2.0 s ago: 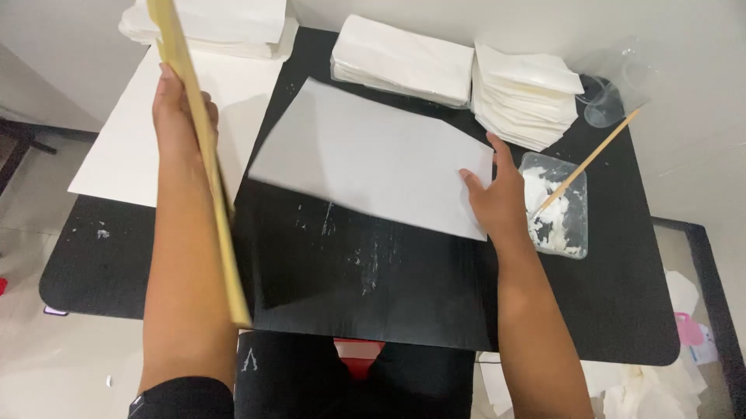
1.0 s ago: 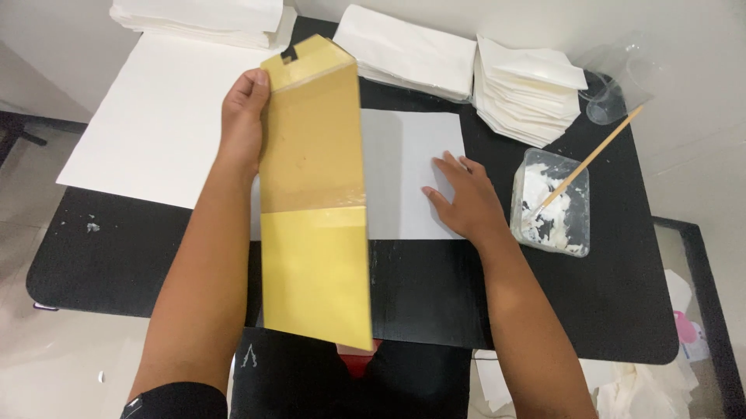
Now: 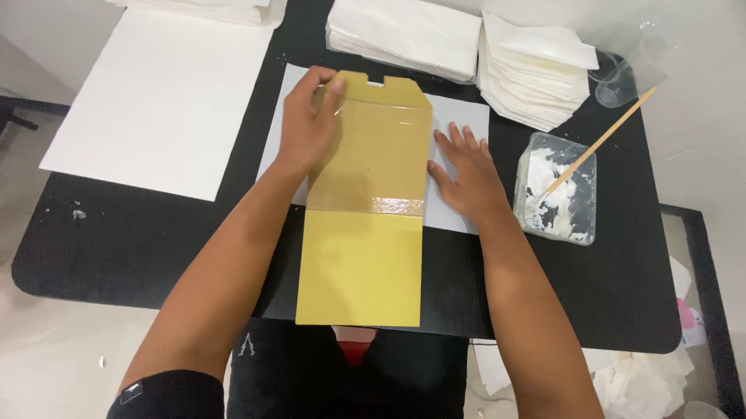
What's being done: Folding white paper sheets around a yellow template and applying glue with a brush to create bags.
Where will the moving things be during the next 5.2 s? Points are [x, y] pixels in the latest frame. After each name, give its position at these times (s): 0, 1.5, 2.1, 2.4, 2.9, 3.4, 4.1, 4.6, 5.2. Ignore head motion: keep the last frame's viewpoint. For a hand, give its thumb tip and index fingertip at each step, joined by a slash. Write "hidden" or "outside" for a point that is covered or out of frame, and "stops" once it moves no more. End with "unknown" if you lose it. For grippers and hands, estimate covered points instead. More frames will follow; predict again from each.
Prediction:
yellow cardboard template: [367, 199] [375, 211] stops
left hand: [340, 79]/[345, 91] [370, 137]/[364, 101] [387, 181]/[385, 140] [387, 189]/[386, 139] stops
right hand: [431, 164]/[437, 132] [435, 159]/[442, 130] [458, 172]/[453, 149] [446, 162]/[450, 142] [432, 162]/[438, 138] [429, 162]/[439, 139] [439, 162]/[450, 140] [443, 160]/[462, 139] [442, 165]/[476, 142]

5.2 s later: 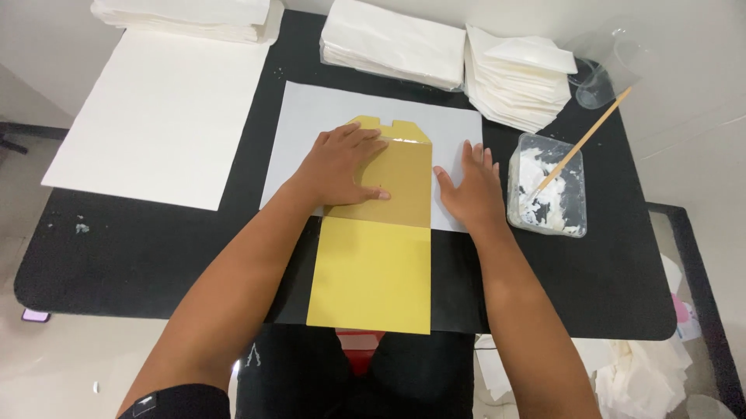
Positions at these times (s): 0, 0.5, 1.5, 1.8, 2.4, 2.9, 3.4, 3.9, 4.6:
white paper sheet: [380, 107] [440, 159] [443, 164] [441, 162] [436, 162] [358, 107] [378, 162] [388, 160] [395, 128]
left hand: [388, 196]/[384, 146] [387, 196]/[383, 146] [388, 198]/[383, 146] [390, 196]/[383, 145] [387, 195]/[382, 145] [385, 196]/[380, 144] [383, 181]/[377, 135] [384, 194]/[379, 146] [435, 191]/[436, 156]
right hand: [438, 167]/[469, 145] [443, 168]/[465, 141] [466, 156]/[494, 138] [472, 157]/[495, 132] [453, 146]/[465, 107] [385, 148]/[376, 105] [380, 137]/[396, 112] [409, 236]/[423, 195] [407, 245]/[418, 210]

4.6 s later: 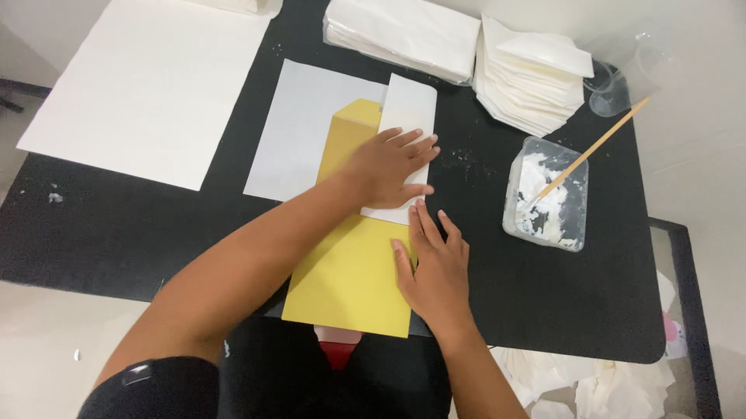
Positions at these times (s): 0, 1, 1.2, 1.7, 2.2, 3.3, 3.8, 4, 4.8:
white paper sheet: [396, 119] [395, 113] [391, 184] [389, 144] [390, 178] [372, 164] [372, 164] [371, 173] [376, 180]
left hand: [431, 189]/[436, 153] [439, 170]/[437, 138] [448, 135]/[439, 104] [417, 208]/[428, 184] [448, 129]/[440, 100] [371, 223]/[382, 204] [319, 148]/[287, 99] [315, 147]/[295, 100] [328, 102]/[302, 119]
right hand: [396, 244]/[412, 209] [399, 244]/[413, 211] [399, 244]/[413, 211] [398, 242]/[412, 211] [399, 243]/[413, 210] [373, 142]/[381, 113] [371, 142]/[381, 115] [372, 143]/[381, 113] [374, 144]/[384, 109]

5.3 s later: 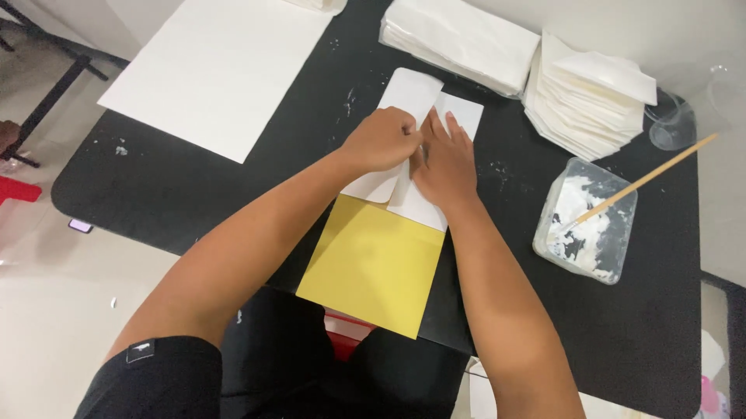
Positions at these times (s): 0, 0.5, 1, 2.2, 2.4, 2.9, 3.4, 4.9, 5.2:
yellow cardboard template: [387, 218] [387, 218] [387, 218] [387, 218] [387, 218] [387, 218] [387, 218] [417, 252] [442, 266]
white paper sheet: [402, 175] [410, 186] [417, 164] [412, 156] [410, 155] [409, 189] [410, 166] [438, 178] [472, 194]
left hand: [414, 136]/[406, 149] [416, 150]/[406, 166] [410, 180]/[416, 152] [417, 172]/[417, 126] [417, 172]/[417, 125] [420, 169]/[411, 125] [416, 170]/[406, 135] [453, 198]/[443, 144] [479, 213]/[471, 159]
right hand: [411, 144]/[423, 116] [422, 146]/[432, 107] [435, 144]/[446, 99] [422, 144]/[433, 109] [418, 143]/[429, 110] [382, 116]/[388, 94] [380, 85]/[392, 69] [424, 366]/[425, 346] [462, 371]/[466, 345]

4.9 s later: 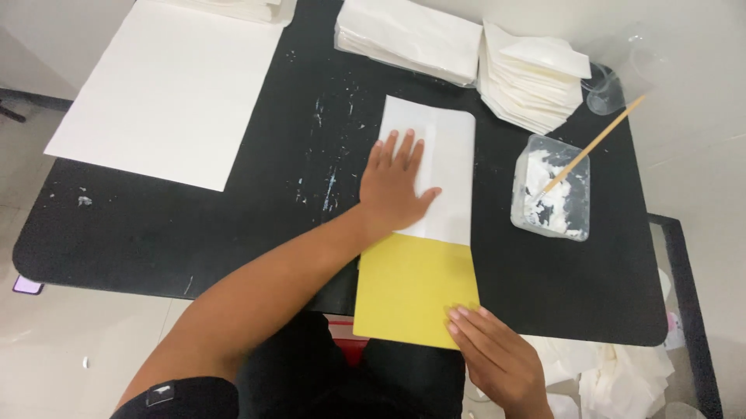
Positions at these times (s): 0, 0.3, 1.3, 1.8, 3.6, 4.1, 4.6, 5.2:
yellow cardboard template: [420, 244] [442, 252] stops
white paper sheet: [428, 172] [455, 181] [462, 177] [460, 180] [465, 178] stops
wooden glue brush: [591, 145] [591, 145] [591, 145] [591, 145] [591, 145] [591, 145] [691, 137] [699, 141]
left hand: [440, 187]/[421, 139] [466, 197]/[449, 149] [402, 160]/[426, 141] [395, 160]/[417, 136] [461, 230]/[466, 206] stops
right hand: [449, 347]/[448, 329] [484, 343]/[483, 320] [464, 262]/[474, 233] [465, 268]/[474, 234] unknown

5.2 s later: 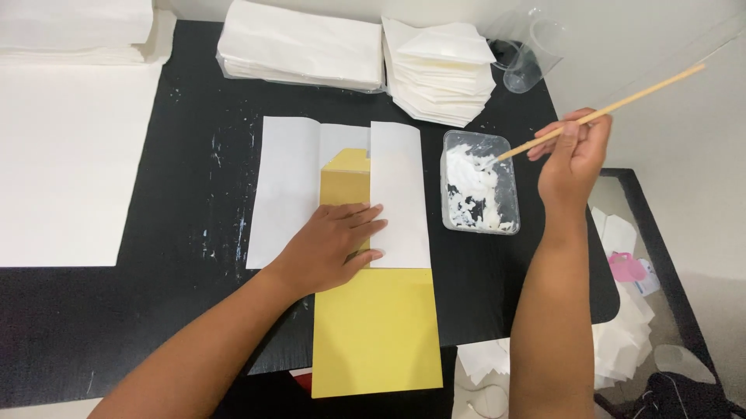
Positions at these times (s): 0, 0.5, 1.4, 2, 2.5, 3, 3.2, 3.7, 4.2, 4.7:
wooden glue brush: [592, 116] [589, 115] [600, 126] [580, 138] [580, 120] [364, 133] [332, 162] [311, 188] [302, 189] [306, 196]
left hand: [378, 254]/[383, 226] [381, 251]/[384, 225] [382, 250]/[384, 222] [382, 249]/[385, 220] [398, 233]/[371, 178] [390, 231]/[379, 191] [365, 232]/[360, 202] [318, 219]/[308, 234] [325, 227]/[307, 223] [311, 220]/[286, 182]
right hand: [577, 120]/[569, 120] [578, 122]/[573, 118] [599, 127]/[585, 121] [596, 131]/[586, 121] [570, 115]/[577, 100] [337, 144]/[356, 143] [296, 183]/[317, 178] [272, 205]/[288, 198] [262, 214]/[274, 206] [276, 214]/[285, 210]

